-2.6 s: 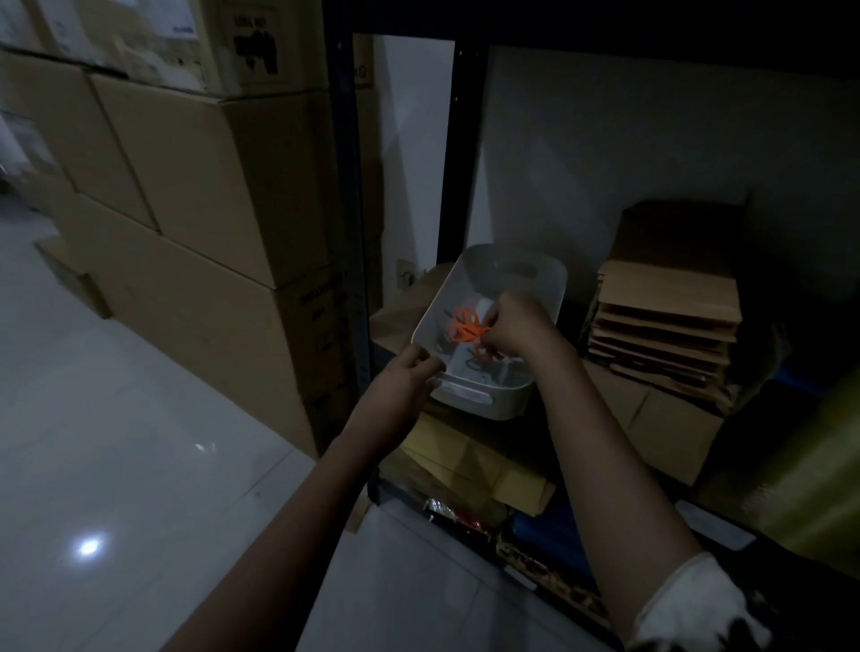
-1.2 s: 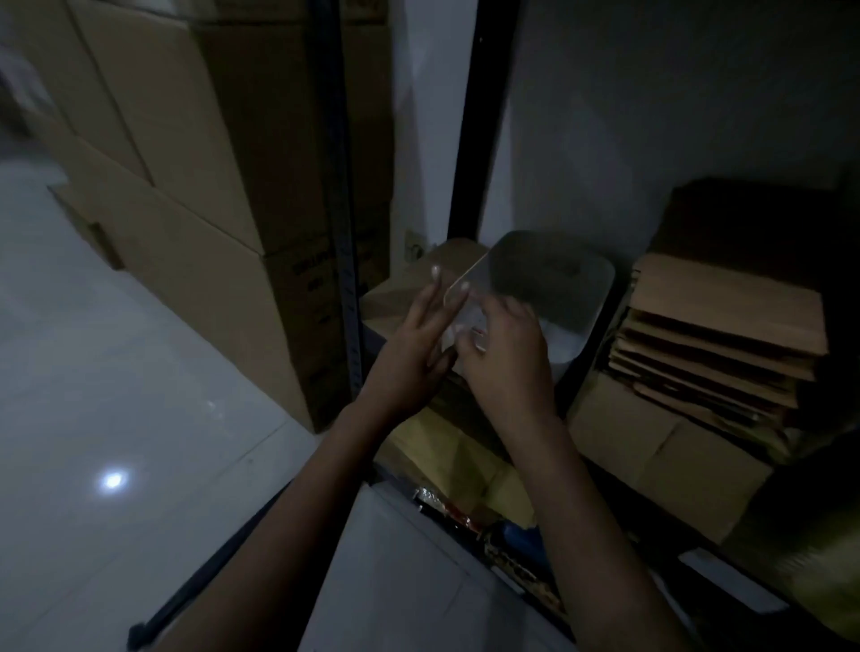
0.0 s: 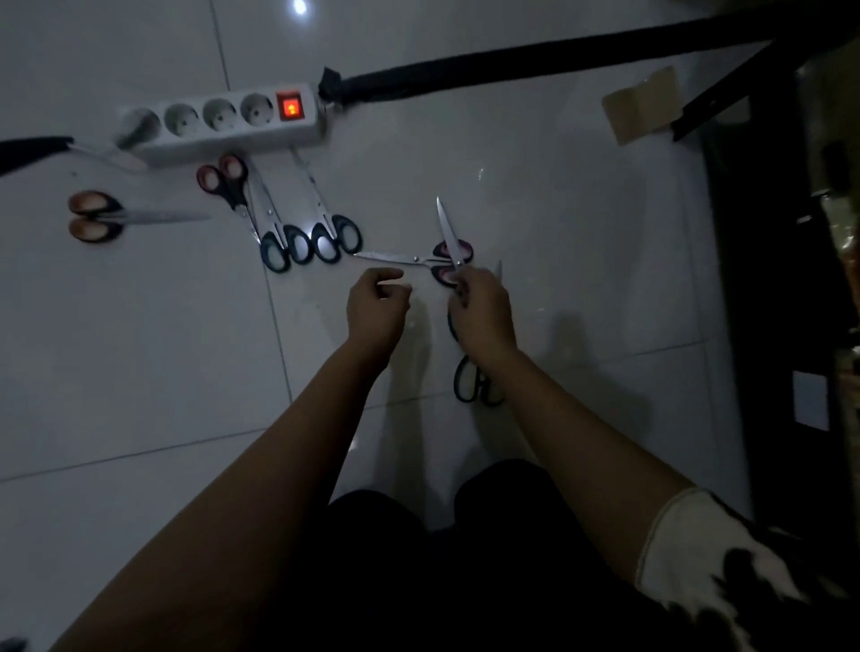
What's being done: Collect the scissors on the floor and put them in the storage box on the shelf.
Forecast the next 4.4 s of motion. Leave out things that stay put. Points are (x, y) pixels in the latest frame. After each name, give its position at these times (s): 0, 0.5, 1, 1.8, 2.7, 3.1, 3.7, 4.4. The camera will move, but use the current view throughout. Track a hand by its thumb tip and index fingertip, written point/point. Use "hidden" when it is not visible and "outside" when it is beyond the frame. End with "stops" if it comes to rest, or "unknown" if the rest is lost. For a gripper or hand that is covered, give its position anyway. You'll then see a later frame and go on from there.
pink and black scissors: (419, 261) (402, 265) (286, 256) (249, 298) (214, 293) (205, 297) (151, 294) (134, 301)
blue and black scissors: (325, 215) (325, 215) (325, 215) (296, 229) (236, 283) (229, 288) (177, 288) (163, 297)
blue and black scissors: (278, 226) (278, 226) (278, 226) (278, 226) (282, 237) (248, 255) (175, 280) (164, 288)
orange and black scissors: (129, 216) (129, 216) (129, 216) (129, 216) (129, 216) (129, 216) (131, 217) (181, 224)
left hand: (403, 288)/(404, 277) (365, 301)/(360, 294) (290, 238)/(303, 239) (233, 266)/(267, 268) (238, 282)/(234, 264) (203, 262)/(223, 262) (179, 271)/(171, 261) (171, 286)/(164, 270)
right hand: (462, 297)/(452, 284) (420, 267)/(405, 259) (304, 258)/(293, 250) (289, 266)/(301, 219) (274, 250)/(279, 207) (238, 277)/(250, 248) (193, 252)/(167, 209) (232, 248)/(228, 234)

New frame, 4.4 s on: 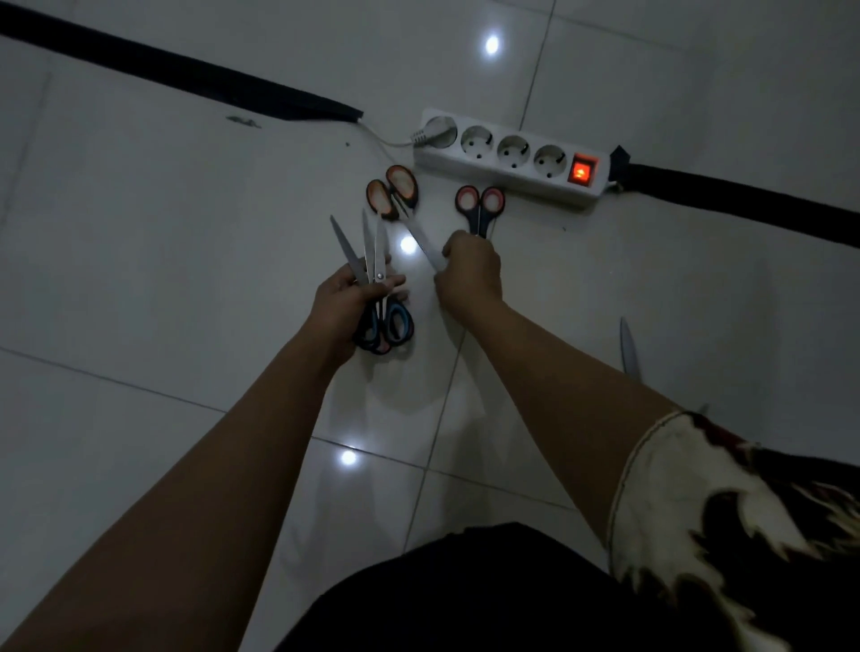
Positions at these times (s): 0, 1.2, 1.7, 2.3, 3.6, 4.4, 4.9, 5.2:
pink and black scissors: (365, 290) (649, 311) outside hidden hidden hidden hidden hidden
blue and black scissors: (375, 290) (646, 314) outside hidden hidden hidden hidden hidden
blue and black scissors: (382, 284) (664, 316) outside hidden hidden hidden hidden hidden
orange and black scissors: (413, 226) (695, 349) outside hidden hidden hidden hidden hidden
left hand: (394, 287)/(393, 268) (710, 269)/(691, 293) outside unknown
right hand: (451, 270)/(451, 254) (830, 218)/(781, 267) unknown

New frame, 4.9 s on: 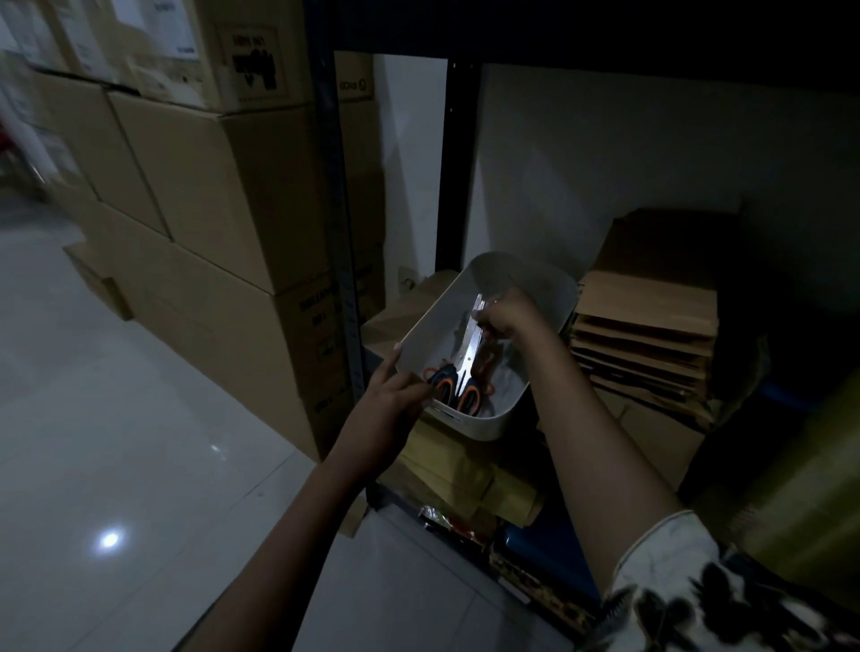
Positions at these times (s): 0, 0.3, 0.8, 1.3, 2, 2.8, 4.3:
white plastic storage box: (486, 344) (487, 345) (497, 349) (514, 331) (504, 350) stops
left hand: (423, 402)/(436, 394) (426, 401)/(435, 394) (441, 370)/(447, 375) (463, 360)/(480, 348) (305, 480)/(282, 446) outside outside
right hand: (478, 322)/(483, 321) (470, 322)/(477, 319) (430, 346)/(430, 342) (469, 358)/(465, 367) (290, 465)/(282, 439) outside outside

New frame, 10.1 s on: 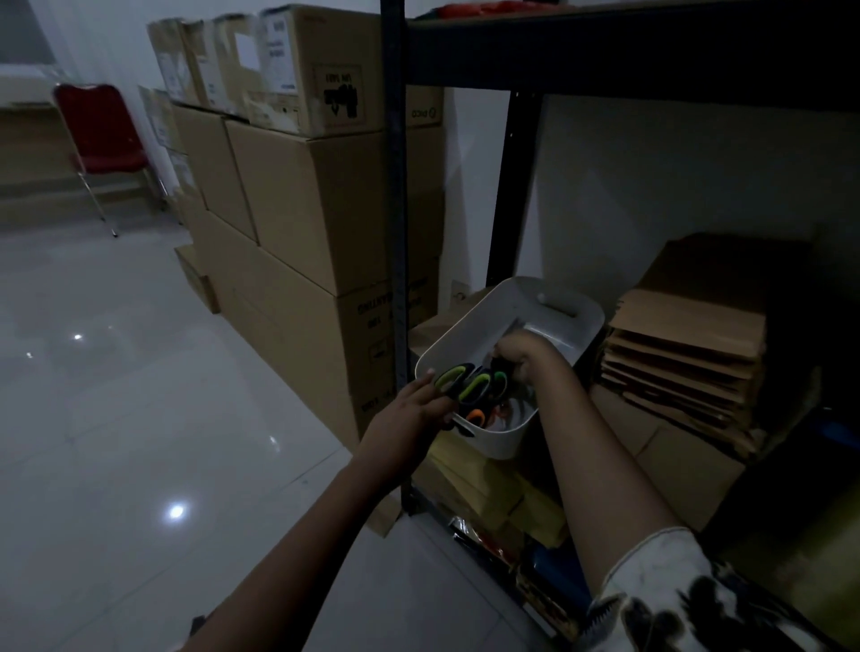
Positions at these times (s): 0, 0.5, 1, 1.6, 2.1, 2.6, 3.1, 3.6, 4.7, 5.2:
white plastic storage box: (505, 366) (513, 368) (529, 358) (539, 354) stops
large green and black scissors: (494, 376) (491, 371) (490, 361) (529, 356) stops
large lime and black scissors: (484, 372) (480, 368) (482, 355) (533, 361) stops
small red and black scissors: hidden hidden hidden hidden outside outside outside outside (338, 402) (407, 309)
left hand: (442, 421)/(454, 408) (455, 393)/(466, 381) (479, 376)/(489, 367) (469, 376)/(470, 341) (280, 521)/(282, 500) outside outside outside (299, 413)/(302, 398) (397, 325)/(393, 307)
right hand: (492, 355)/(488, 350) (478, 338)/(488, 341) (474, 339)/(479, 348) (460, 316)/(459, 297) (259, 493)/(255, 475) outside outside outside (366, 392)/(360, 392) (429, 285)/(422, 282)

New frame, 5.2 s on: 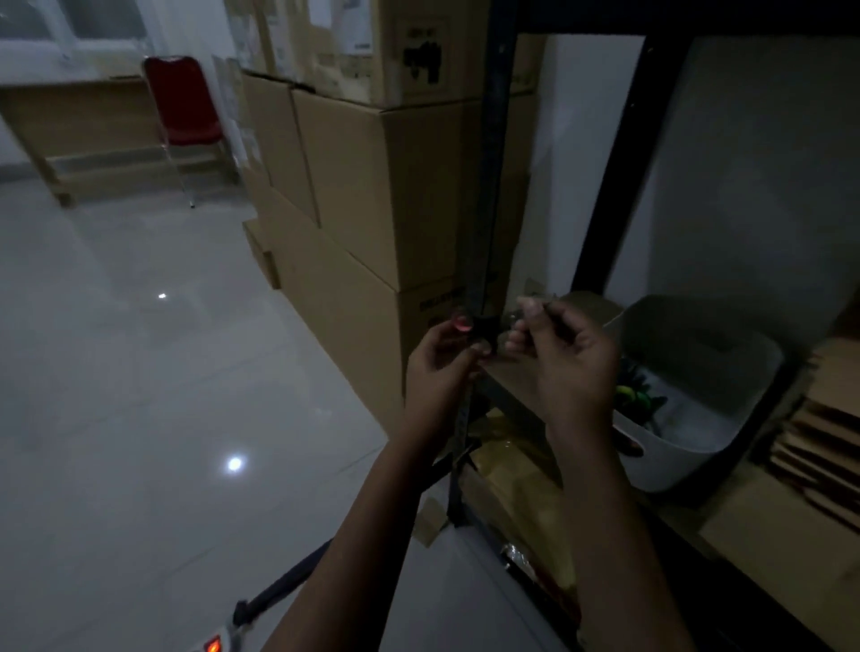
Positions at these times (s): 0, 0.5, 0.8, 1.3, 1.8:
small red and black scissors: (492, 327) (624, 342) (613, 366) (630, 386) (630, 386)
left hand: (479, 346)/(476, 324) (592, 342)/(603, 328) (587, 353)/(606, 341) (586, 354)/(599, 353) (647, 311)/(675, 268)
right hand: (530, 305)/(521, 301) (664, 287)/(647, 306) (628, 338)/(621, 340) (663, 381)/(636, 366) (715, 301)/(727, 274)

